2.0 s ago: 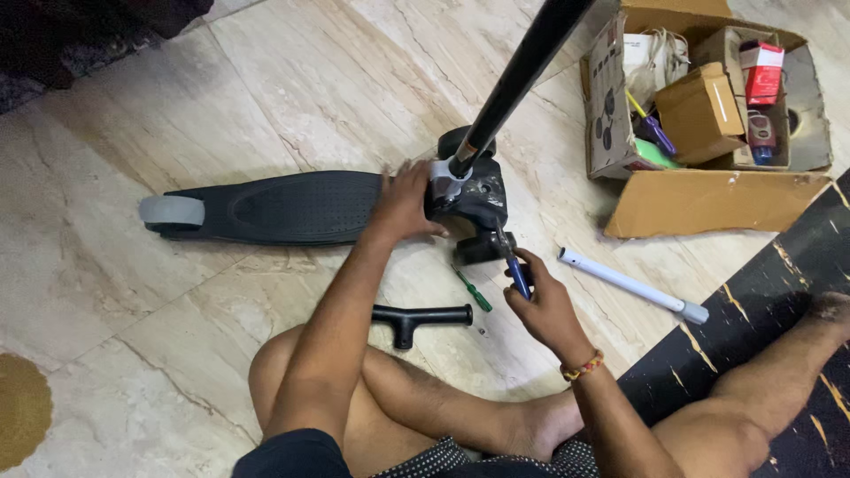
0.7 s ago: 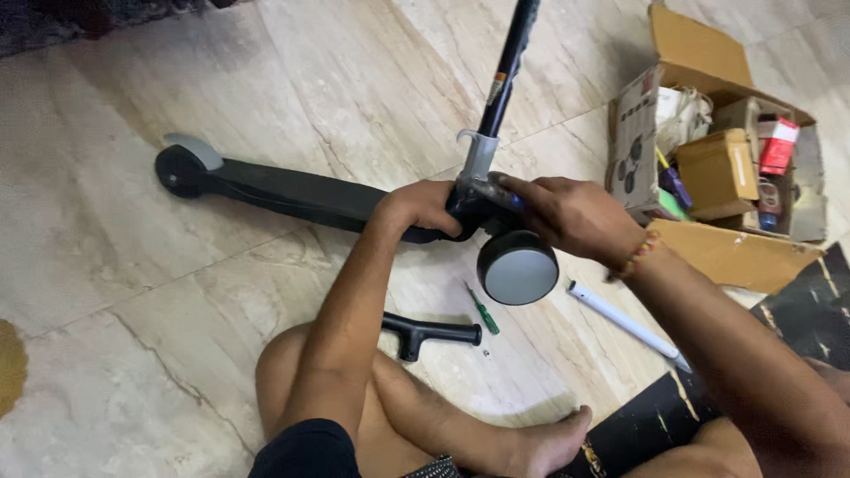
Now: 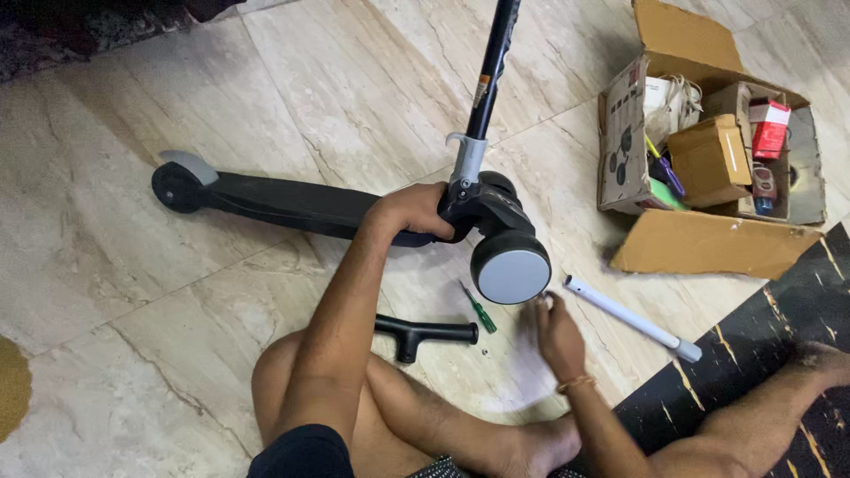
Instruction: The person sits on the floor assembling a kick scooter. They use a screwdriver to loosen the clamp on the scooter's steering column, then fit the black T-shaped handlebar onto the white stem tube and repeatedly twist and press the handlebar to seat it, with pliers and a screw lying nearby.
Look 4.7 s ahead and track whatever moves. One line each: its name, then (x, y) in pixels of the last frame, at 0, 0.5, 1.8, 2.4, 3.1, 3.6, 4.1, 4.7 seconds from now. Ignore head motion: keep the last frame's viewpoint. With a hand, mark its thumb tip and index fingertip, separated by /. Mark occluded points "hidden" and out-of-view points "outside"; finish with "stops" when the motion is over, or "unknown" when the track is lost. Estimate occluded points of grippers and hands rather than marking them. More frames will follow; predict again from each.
black kick scooter: (372, 216) (390, 228) (419, 163) (464, 151) (475, 180) (480, 175) (485, 181) (476, 181)
blue-handled pliers: (546, 303) (535, 303) (537, 300) (537, 300) (537, 300) (546, 295) (577, 308) (577, 308)
left hand: (448, 238)/(448, 205) (471, 215)/(465, 195) (434, 211)/(417, 194) (460, 211)/(441, 184) (462, 205)/(437, 174) (464, 206)/(456, 169) (465, 210)/(460, 173) (458, 206)/(450, 169)
right hand: (538, 302)/(548, 294) (525, 305)/(533, 289) (482, 221)/(496, 186) (461, 216)/(478, 196) (467, 243)/(472, 222) (512, 315)/(529, 290) (522, 278)/(522, 277) (523, 275)/(524, 271)

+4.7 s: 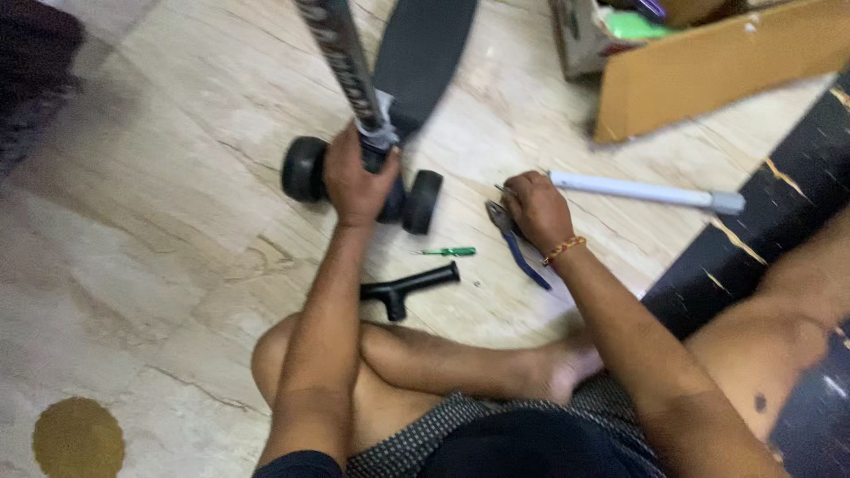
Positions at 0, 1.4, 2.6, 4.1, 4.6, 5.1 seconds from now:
small green screwdriver: (450, 251) (420, 165) (421, 169) (410, 166) (407, 156) (410, 139)
left hand: (397, 150)/(360, 115) (390, 162)/(351, 138) (390, 165)/(348, 139) (390, 167)/(346, 140) (388, 162)/(347, 134) (390, 155)/(346, 127)
right hand: (512, 194)/(515, 187) (432, 184)/(425, 162) (424, 172)/(418, 173) (414, 172)/(407, 176) (412, 165)/(405, 163) (428, 160)/(416, 145)

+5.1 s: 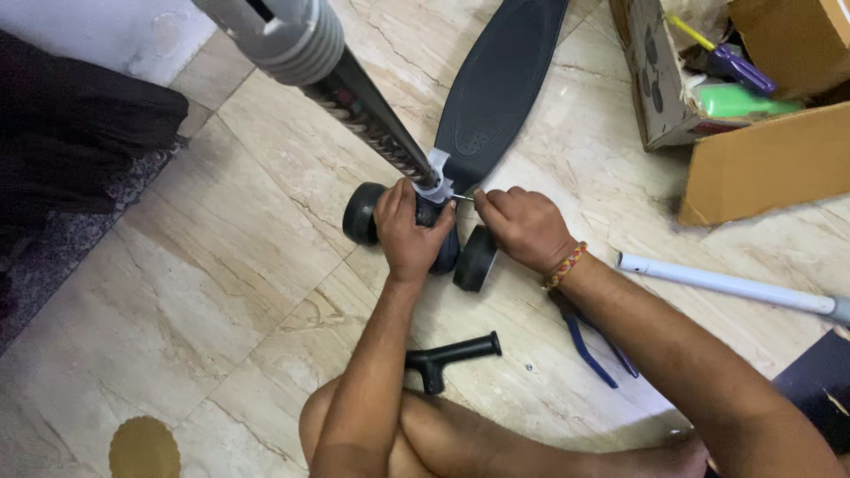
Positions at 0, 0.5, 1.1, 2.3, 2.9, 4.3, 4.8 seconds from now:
black kick scooter: (462, 162) (468, 156) (472, 153) (471, 148) (469, 142) (476, 137) (477, 134)
small green screwdriver: (471, 198) (481, 203) (486, 194) (477, 178) (473, 170) stops
left hand: (452, 205)/(411, 177) (456, 199)/(414, 172) (458, 196)/(416, 169) (460, 193)/(417, 166) (459, 193)/(418, 163) (465, 184)/(432, 156) (468, 182)/(435, 148)
right hand: (490, 217)/(479, 201) (476, 214)/(480, 201) (487, 196)/(482, 198) (480, 197)/(478, 182) (501, 205)/(480, 176) (480, 188)/(488, 184) (481, 179)/(484, 192)

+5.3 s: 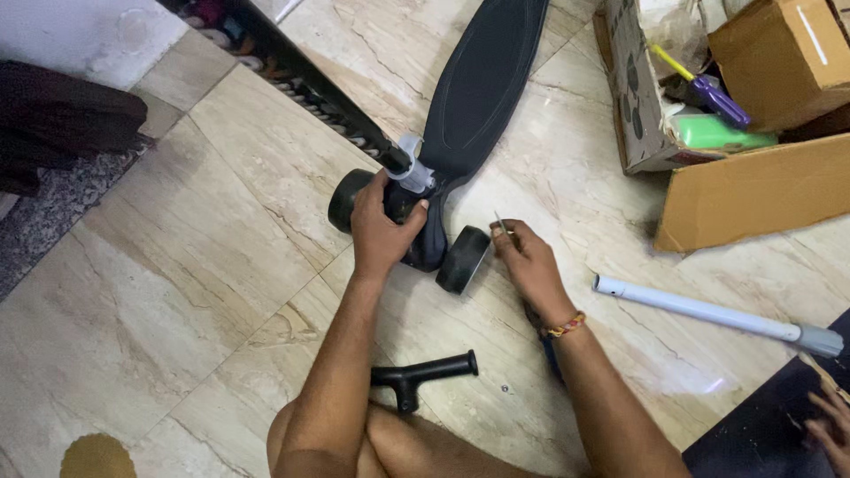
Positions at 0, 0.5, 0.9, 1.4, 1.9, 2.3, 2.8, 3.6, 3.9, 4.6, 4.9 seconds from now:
black kick scooter: (449, 157) (450, 164) (466, 172) (436, 203) (405, 235) (400, 190) (403, 189) (426, 163) (416, 127) (331, 148) (331, 148)
small green screwdriver: (505, 230) (493, 226) (522, 213) (555, 247) (570, 264) stops
small metal nut: (505, 388) (505, 388) (505, 388) (505, 388) (475, 402) (465, 304) (403, 247) hidden hidden hidden hidden
left hand: (425, 205)/(390, 166) (436, 204)/(415, 183) (445, 203)/(411, 183) unknown
right hand: (495, 233)/(494, 226) (493, 237)/(488, 213) (514, 220)/(513, 196) (564, 285)/(559, 264) (479, 409)/(478, 397) (465, 311)/(474, 300) (420, 241)/(415, 230) (410, 316)/(428, 234) (376, 266)/(392, 196) (448, 316)/(455, 278) (547, 388)/(544, 363)

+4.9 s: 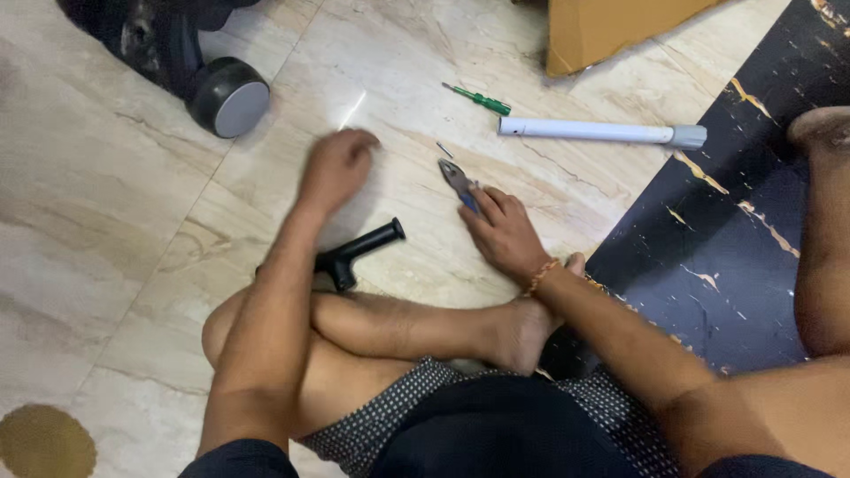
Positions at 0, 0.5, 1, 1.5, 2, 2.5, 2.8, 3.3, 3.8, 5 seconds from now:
black kick scooter: (179, 33) (179, 33) (179, 33) (179, 33) (179, 33) (179, 33) (179, 33) (179, 33) outside outside
blue-handled pliers: (465, 190) (544, 222) (537, 225) stops
small green screwdriver: (479, 98) (479, 98) (479, 98) (479, 98) (479, 98) (479, 98) (479, 98) (442, 110) (445, 127) (445, 127)
black T-shaped handlebar: (341, 258) (341, 258) (343, 259) (277, 239) (290, 219) (307, 216) (295, 215) (328, 212) stops
white stem tube with grey end: (602, 131) (602, 131) (603, 136) (481, 159) (380, 202) (379, 194) (358, 223) (401, 217) stops
open cardboard box of supplies: (618, 24) (618, 24) (618, 24) (618, 24) (618, 24) (618, 24) (618, 24) (618, 24) outside outside
left hand: (365, 153)/(373, 143) (363, 210)/(363, 203) (389, 245)/(376, 232) (236, 213)/(241, 220) (247, 174)/(260, 201) (237, 184)/(251, 193) (250, 184)/(260, 176) (196, 150)/(230, 153) (199, 87)/(234, 109) (201, 95)/(225, 104)
right hand: (473, 230)/(465, 206) (559, 221)/(549, 197) (606, 144)/(606, 127) (476, 183)/(469, 176) (381, 218)/(396, 204) (383, 210)/(384, 187) (368, 242)/(374, 217) (435, 153)/(463, 102) (504, 58)/(517, 7) outside

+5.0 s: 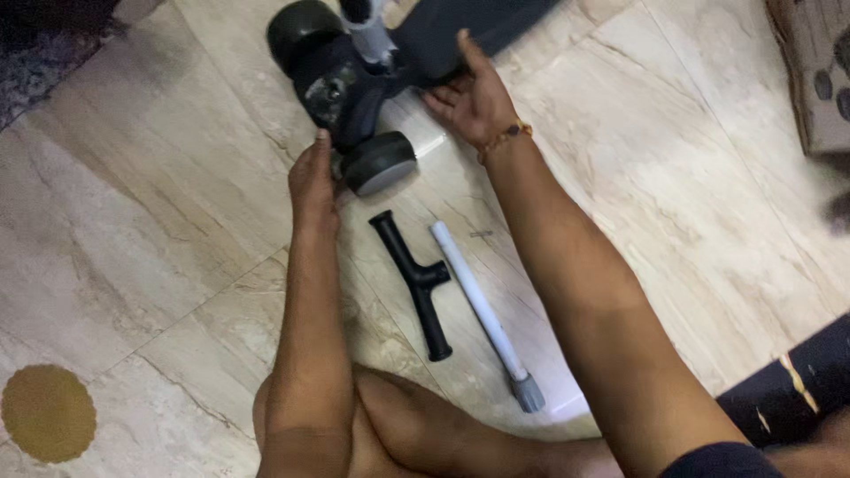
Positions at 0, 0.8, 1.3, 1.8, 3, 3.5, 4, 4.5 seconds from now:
black kick scooter: (428, 50) (318, 39) (335, 129) (349, 154) (369, 53) stops
blue-handled pliers: (596, 365) (596, 365) (596, 365) (596, 365) (620, 325) (641, 312) stops
thin metal screw: (481, 234) (481, 234) (481, 234) (481, 234) (481, 234) (481, 234) (470, 171) (409, 18)
left hand: (325, 133)/(340, 144) (277, 164)/(194, 64) (360, 169)/(315, 126) (357, 177)/(316, 135) (194, 389)/(182, 385) (413, 233)/(412, 220) (377, 179)/(374, 163) (324, 156)/(316, 143)
right hand: (469, 46)/(455, 58) (454, 5)/(444, 1) unknown

